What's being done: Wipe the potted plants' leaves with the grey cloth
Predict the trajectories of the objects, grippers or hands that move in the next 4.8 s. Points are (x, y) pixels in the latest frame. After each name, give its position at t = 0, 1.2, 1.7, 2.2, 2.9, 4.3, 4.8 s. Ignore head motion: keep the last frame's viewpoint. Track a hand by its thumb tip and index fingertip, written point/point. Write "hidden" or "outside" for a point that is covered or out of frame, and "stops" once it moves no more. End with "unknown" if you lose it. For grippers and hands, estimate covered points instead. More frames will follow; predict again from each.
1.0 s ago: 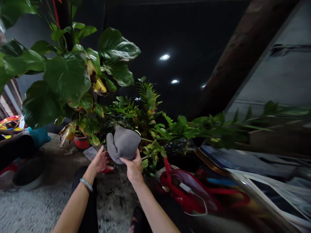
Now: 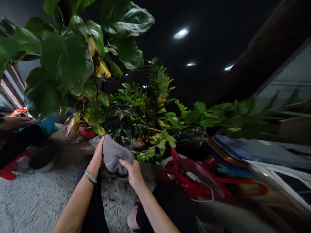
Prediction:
grey cloth with yellow-green underside: (117, 157) hidden (151, 123) (131, 130) (132, 145) (119, 162) (128, 157)

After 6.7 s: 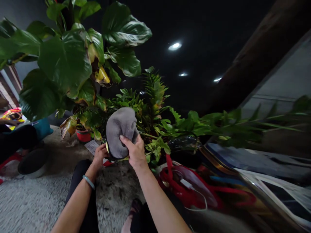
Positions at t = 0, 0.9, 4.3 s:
grey cloth with yellow-green underside: (121, 132) (118, 156) (127, 198)
left hand: (109, 148)/(111, 145) (111, 151)/(112, 149) (126, 205)/(126, 194)
right hand: (120, 136)/(123, 131) (126, 149)/(130, 144) (129, 195)/(127, 181)

